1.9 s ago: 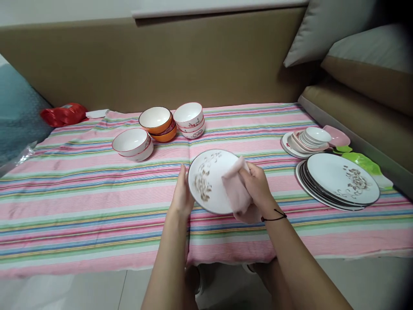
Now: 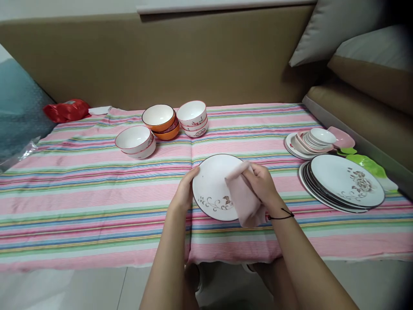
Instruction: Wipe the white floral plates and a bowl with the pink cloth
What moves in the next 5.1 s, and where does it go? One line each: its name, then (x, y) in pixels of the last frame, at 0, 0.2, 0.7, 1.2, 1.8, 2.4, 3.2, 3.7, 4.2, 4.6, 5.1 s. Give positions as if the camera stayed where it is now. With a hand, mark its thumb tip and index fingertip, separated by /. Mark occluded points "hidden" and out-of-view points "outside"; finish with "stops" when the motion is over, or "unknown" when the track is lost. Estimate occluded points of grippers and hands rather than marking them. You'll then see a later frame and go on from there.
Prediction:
white floral plate: (221, 187) (222, 174) (219, 174) (218, 175) (212, 176) (217, 173) (364, 169) (353, 173) (348, 173) (341, 173) (342, 176)
pink cloth: (245, 196) (239, 190) (232, 188) (236, 182) (233, 192) (255, 195) (253, 191) stops
left hand: (201, 167)/(208, 168) (197, 162)/(207, 160) (194, 164)/(205, 161) (198, 164)/(206, 162) (192, 165)/(203, 162) (189, 167)/(200, 159) (228, 178)/(224, 178) (227, 183)/(222, 179) stops
right hand: (241, 167)/(246, 177) (245, 162)/(245, 172) (240, 167)/(231, 157) (213, 183)/(206, 164) (237, 172)/(230, 157) (267, 171)/(255, 169) (395, 184)/(381, 182) (378, 188)/(375, 188) (375, 187)/(363, 189) (367, 186)/(386, 191) (386, 177)/(397, 181)

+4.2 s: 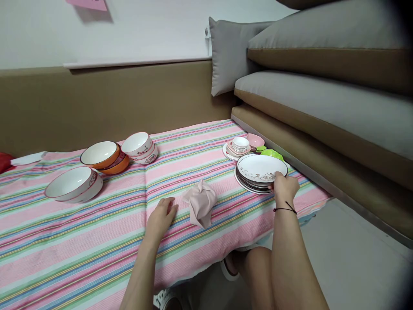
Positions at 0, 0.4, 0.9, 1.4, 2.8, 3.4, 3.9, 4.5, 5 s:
pink cloth: (200, 203) (200, 203) (200, 203) (200, 203) (200, 203) (200, 203) (200, 203) (200, 211) (209, 203)
white bowl with red rim: (70, 183) (70, 183) (70, 183) (70, 183) (70, 183) (65, 199) (75, 193) (144, 209) (171, 212)
left hand: (176, 204)/(175, 201) (176, 204)/(175, 200) (176, 204)/(175, 201) (175, 204)/(175, 201) (159, 216)/(161, 205) unknown
right hand: (275, 175)/(272, 177) (271, 175)/(283, 175) (273, 167)/(282, 168) (242, 178)/(242, 172) (102, 214)/(96, 203) (76, 206)/(81, 206) (103, 209)/(102, 211) (182, 205)/(180, 205) (204, 192)/(207, 196)

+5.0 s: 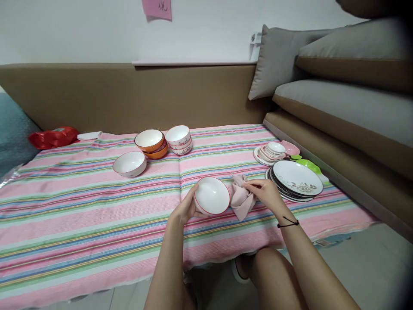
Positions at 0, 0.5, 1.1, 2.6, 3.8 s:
pink cloth: (241, 197) (268, 194) (321, 240) (216, 206) outside
white bowl with red rim: (212, 196) (205, 202) (214, 235) hidden hidden
left hand: (198, 185)/(204, 185) (190, 194)/(189, 204) (274, 255)/(279, 254) (180, 232)/(182, 214) unknown
right hand: (243, 184)/(243, 189) (318, 169)/(306, 167) unknown

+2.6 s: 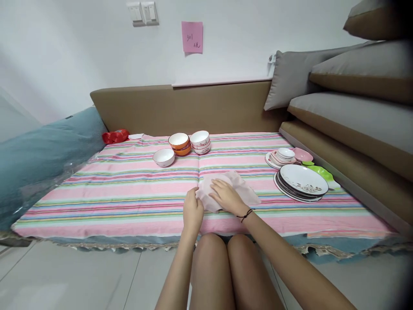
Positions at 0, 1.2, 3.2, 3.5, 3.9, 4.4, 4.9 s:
pink cloth: (226, 189) (234, 277) (248, 257) (253, 257) (248, 238) (257, 232) (253, 231)
white bowl with red rim: hidden hidden (231, 233) (234, 232) (235, 221) (232, 214) (230, 215)
right hand: (212, 194)/(211, 188) outside/(215, 280) (236, 270)/(231, 266) (243, 267)/(233, 259) (230, 239)/(224, 234) (235, 237)/(227, 224) (231, 237)/(227, 227)

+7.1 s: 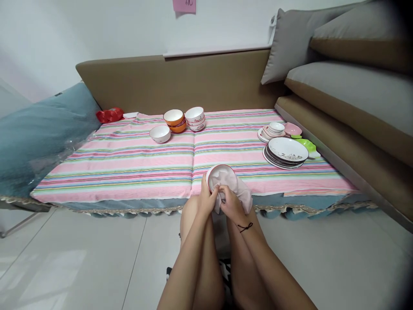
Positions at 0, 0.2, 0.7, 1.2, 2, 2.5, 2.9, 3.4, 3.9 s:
left hand: (218, 186)/(209, 172) (216, 189)/(209, 171) (212, 188)/(208, 170) (209, 180)/(208, 171) (207, 179)/(208, 170) (215, 182)/(209, 171) (212, 188)/(201, 177) (203, 185)/(205, 185) (210, 183)/(206, 171)
right hand: (222, 197)/(216, 189) (224, 197)/(216, 187) (227, 198)/(221, 182) (219, 199)/(214, 186) (223, 195)/(212, 190) (215, 194)/(209, 184) (216, 193)/(211, 182) (218, 195)/(209, 186) (218, 195)/(211, 188)

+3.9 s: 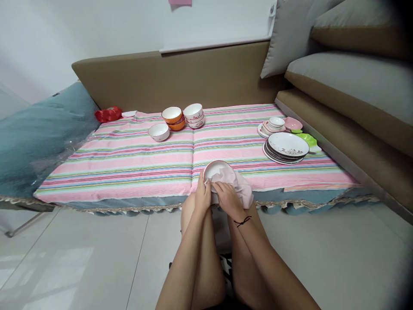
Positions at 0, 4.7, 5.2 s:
white bowl with red rim: (219, 176) (223, 168) (221, 168)
right hand: (218, 192)/(210, 185) (226, 187)/(217, 184) (226, 187)/(217, 183)

